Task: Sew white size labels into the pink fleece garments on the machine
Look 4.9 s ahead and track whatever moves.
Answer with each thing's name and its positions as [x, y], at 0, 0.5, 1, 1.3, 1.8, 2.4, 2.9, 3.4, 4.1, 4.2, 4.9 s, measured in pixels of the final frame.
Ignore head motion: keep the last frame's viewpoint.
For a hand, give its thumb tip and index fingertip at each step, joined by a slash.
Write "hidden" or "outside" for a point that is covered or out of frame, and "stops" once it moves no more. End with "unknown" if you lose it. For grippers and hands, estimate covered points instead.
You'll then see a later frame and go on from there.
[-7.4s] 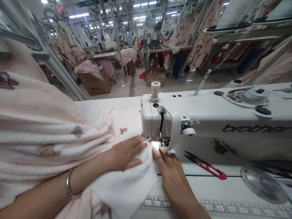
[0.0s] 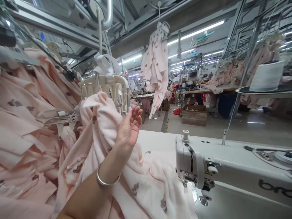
pink fleece garment: [116, 170] [116, 170] [116, 170] [116, 170] [119, 163] [126, 166] [125, 166] [125, 166] [125, 165] [126, 164] [125, 160]
white size label: hidden outside outside [178, 218] [184, 215] [188, 212] [187, 209] [186, 205] [186, 210] [186, 210] [182, 193]
left hand: [132, 110]/[135, 107] outside [177, 212]/[171, 214] [174, 205]/[169, 207] [176, 195]/[176, 198] [186, 204]/[183, 207] [185, 203]/[181, 206] [178, 201]/[183, 197] outside/[190, 218] outside [175, 212]/[185, 202]

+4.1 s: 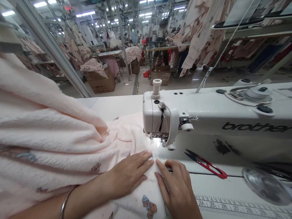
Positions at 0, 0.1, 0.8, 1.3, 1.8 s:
pink fleece garment: [73, 149] [75, 148] [74, 142] [77, 142] [75, 138]
white size label: [151, 158] [152, 157] [149, 146] [149, 145] [150, 142]
left hand: [146, 177]/[155, 162] [146, 177]/[154, 162] [142, 163]/[151, 151] [142, 159]/[150, 150] [143, 152]/[148, 145]
right hand: [161, 175]/[158, 163] [163, 164]/[160, 158] [167, 164]/[153, 150] [167, 161]/[153, 148] [171, 165]/[153, 148]

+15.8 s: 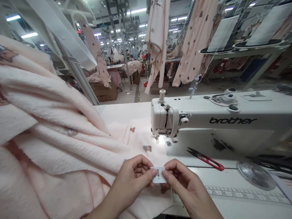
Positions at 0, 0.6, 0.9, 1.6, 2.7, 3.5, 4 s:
pink fleece garment: [66, 143] [66, 143] [88, 146] [96, 144] [97, 142] [100, 142] [100, 143]
white size label: [159, 175] [151, 154] [154, 154] [159, 153] stops
left hand: [163, 172]/[153, 173] [150, 152]/[146, 156] [150, 148]/[152, 149] [158, 150]/[156, 153] [154, 170]/[161, 157] [152, 167]/[162, 158] [151, 167]/[161, 158]
right hand: [164, 169]/[163, 175] [178, 174]/[175, 170] [166, 186]/[161, 173] [166, 171]/[166, 156] [166, 170]/[164, 156] [165, 172]/[165, 158] [169, 169]/[169, 154]

